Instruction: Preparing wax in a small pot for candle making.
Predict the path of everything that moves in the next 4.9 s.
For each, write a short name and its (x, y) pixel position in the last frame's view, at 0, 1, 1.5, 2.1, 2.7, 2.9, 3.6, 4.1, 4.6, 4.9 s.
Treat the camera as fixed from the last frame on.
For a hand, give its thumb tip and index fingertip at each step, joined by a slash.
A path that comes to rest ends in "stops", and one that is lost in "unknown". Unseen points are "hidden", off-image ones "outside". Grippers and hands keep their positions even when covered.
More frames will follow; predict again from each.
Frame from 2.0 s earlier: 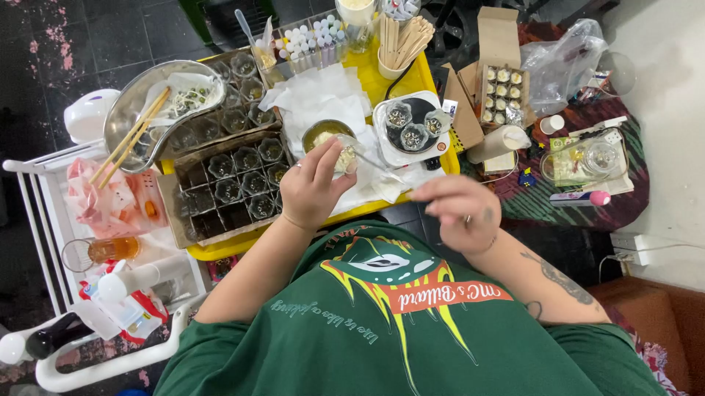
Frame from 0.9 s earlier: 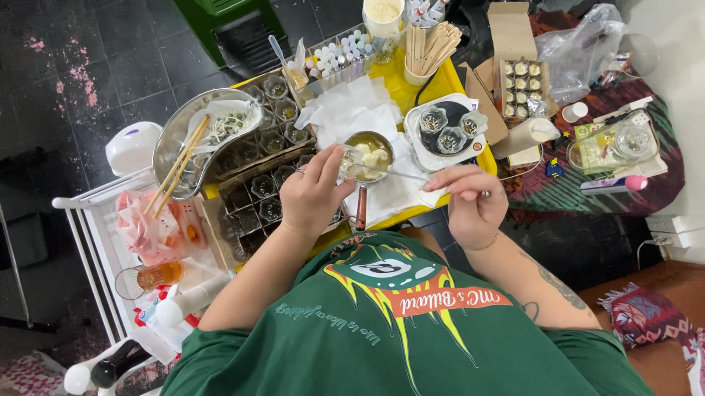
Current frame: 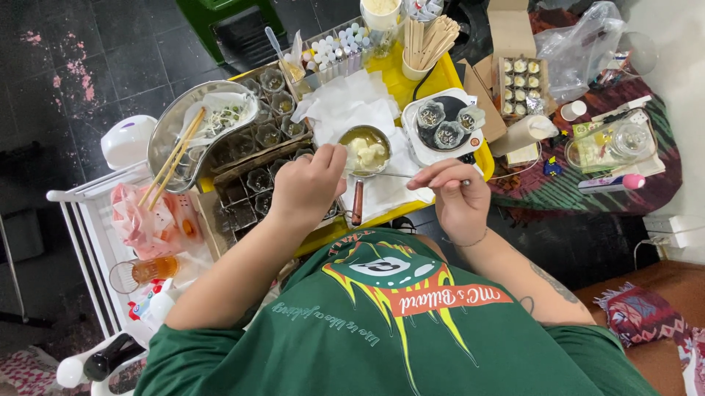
long thin metal spoon: (405, 176) (405, 162) (409, 162) (404, 157) (400, 169) (403, 164) (402, 169) (397, 175) stops
small faceted glass candle cup: (348, 163) (347, 167) (350, 169) (352, 171) (351, 179) (353, 178) (358, 194) (357, 202) stops
left hand: (339, 183)/(338, 157) (345, 189)/(341, 165) (353, 189)/(344, 162) (356, 191)/(344, 167) (361, 194)/(350, 162) (360, 196)/(349, 164) (351, 213)/(358, 183) (346, 221)/(364, 193) stops
right hand: (451, 183)/(436, 183) (453, 165)/(442, 165) (453, 163)/(444, 163) (457, 154)/(446, 156) (443, 168)/(437, 171) (453, 162)/(447, 163) (434, 152)/(433, 159) (431, 152)/(429, 162) (430, 157)/(428, 167) (432, 151)/(432, 162)

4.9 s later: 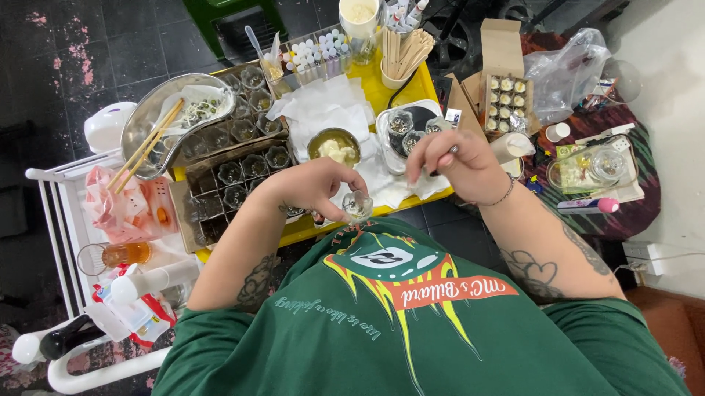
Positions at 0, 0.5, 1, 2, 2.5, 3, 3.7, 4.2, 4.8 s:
long thin metal spoon: (403, 179) (404, 186) (404, 183) (396, 186) (396, 196) (398, 189) (402, 171) (385, 183) (369, 191)
small faceted glass candle cup: (357, 205) (360, 207) (360, 203) (359, 201) (359, 201) (359, 194) (346, 180) (339, 182) (329, 180)
left hand: (345, 224)/(362, 199) (349, 225)/(366, 199) (350, 222)/(363, 197) (349, 220)/(365, 191) (347, 220)/(366, 191) (350, 213)/(361, 182) (346, 197)/(344, 167) (339, 202)/(339, 169) (335, 199)/(328, 164)
right hand: (437, 159)/(435, 171) (435, 173)/(433, 181) (444, 178)/(437, 183) (435, 196)/(429, 194) (432, 205)/(428, 203) (427, 198)/(426, 197) (454, 175)/(444, 174) (422, 183)/(418, 187) (406, 198)/(402, 199)

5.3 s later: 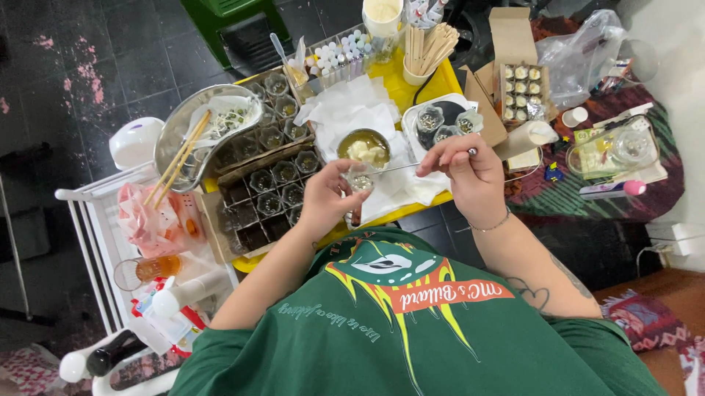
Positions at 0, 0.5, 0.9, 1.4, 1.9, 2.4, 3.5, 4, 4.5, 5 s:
long thin metal spoon: (410, 166) (405, 149) (391, 151) (391, 152) (389, 161) (385, 154) (365, 165) (362, 167) (419, 153) (523, 152)
small faceted glass candle cup: (358, 180) (346, 158) hidden hidden hidden hidden (239, 238) stops
left hand: (368, 194)/(362, 168) (346, 178)/(338, 150) (330, 175)/(337, 151) (328, 173)/(336, 152) (332, 173)/(343, 151) (333, 173)/(342, 153) (250, 246)/(227, 236) (227, 236)/(206, 228) (311, 190)/(304, 175) (413, 151)/(420, 107)
right hand: (459, 154)/(447, 159) (451, 148)/(438, 151) (430, 146)/(419, 151) (431, 146)/(421, 152) (423, 153)/(415, 158) (413, 147)/(406, 154) (398, 156)/(391, 161) (394, 166)/(386, 170) (477, 154)/(463, 157) (595, 161)/(574, 160)

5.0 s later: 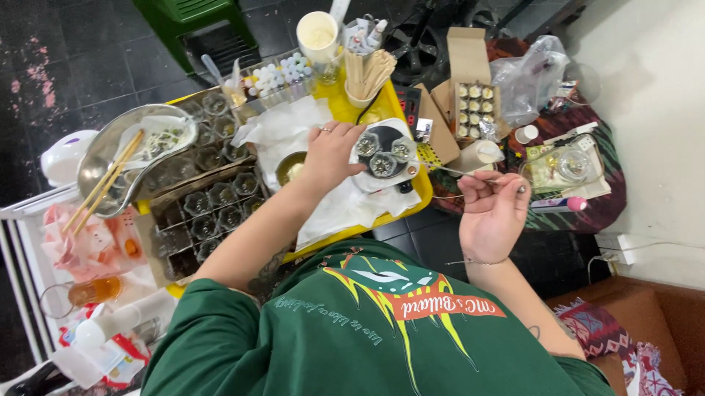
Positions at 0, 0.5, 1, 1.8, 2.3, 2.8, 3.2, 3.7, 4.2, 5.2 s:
long thin metal spoon: (458, 173) (465, 172) (441, 167) (362, 195) (358, 200) (382, 199) (379, 200) (381, 201) (374, 204) (387, 206)
small faceted glass candle cup: (367, 145) (360, 148) (345, 151) (330, 211) (336, 211) (344, 215) (343, 214) (328, 218) (323, 220) (327, 214)
left hand: (361, 170)/(364, 128) (356, 164)/(366, 137) (350, 169)/(342, 140) (315, 239)/(320, 208) (325, 241)/(322, 206) (334, 244)/(335, 211) (334, 244)/(338, 215) (316, 246)/(328, 216) (309, 249)/(323, 217) (316, 241)/(326, 212)
right hand: (520, 182)/(503, 181) (526, 181)/(509, 182) (516, 173)/(496, 176) (403, 174)/(399, 178) (395, 185)/(393, 190) (438, 180)/(425, 180) (430, 184)/(420, 184) (443, 184)/(428, 186) (436, 181)/(421, 186) (445, 197)/(432, 195)

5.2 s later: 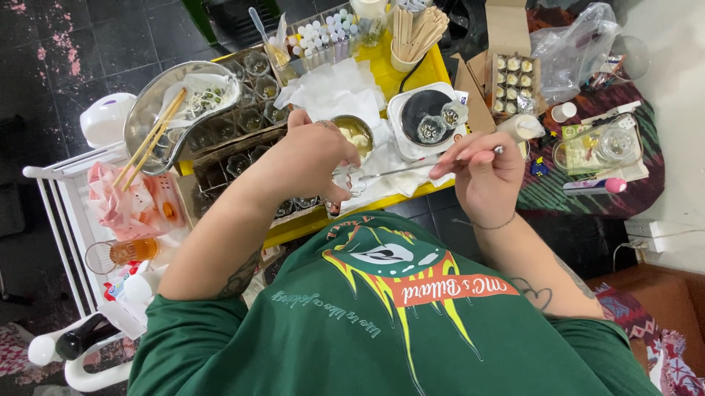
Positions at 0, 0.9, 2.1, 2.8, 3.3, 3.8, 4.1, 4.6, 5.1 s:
long thin metal spoon: (419, 166) (415, 158) (401, 180) (384, 191) (404, 187) (397, 193) (401, 190) (396, 190) (391, 189)
small faceted glass candle cup: (349, 180) (348, 182) (360, 167) (361, 160) (360, 167) stops
left hand: (341, 201)/(352, 172) (339, 203)/(353, 173) (357, 192)/(360, 154) (361, 183)/(356, 146) (362, 188)/(359, 150) (360, 190)/(359, 152) stops
right hand: (483, 156)/(467, 156) (479, 139)/(463, 139) (431, 210)/(430, 196) (417, 250)/(413, 225) (467, 238)/(446, 217) (451, 241)/(434, 224) (462, 241)/(441, 221) (446, 238)/(433, 218) (441, 251)/(427, 221)

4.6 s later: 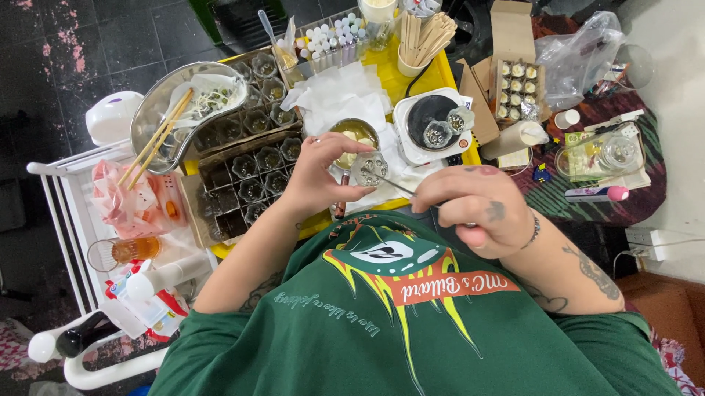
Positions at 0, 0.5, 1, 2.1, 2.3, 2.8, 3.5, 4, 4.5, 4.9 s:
long thin metal spoon: (408, 191) (403, 190) (412, 187) (400, 190) (400, 190) (398, 188) (408, 191) (430, 176) (425, 177) (424, 179)
right hand: (458, 239)/(444, 219) (452, 252)/(437, 222) (472, 245)/(452, 217) (446, 248)/(434, 222) (443, 247)/(433, 219) (436, 248)/(430, 218) (459, 241)/(449, 219) (505, 198)/(485, 178) (479, 196)/(471, 183) (478, 202)/(467, 190)

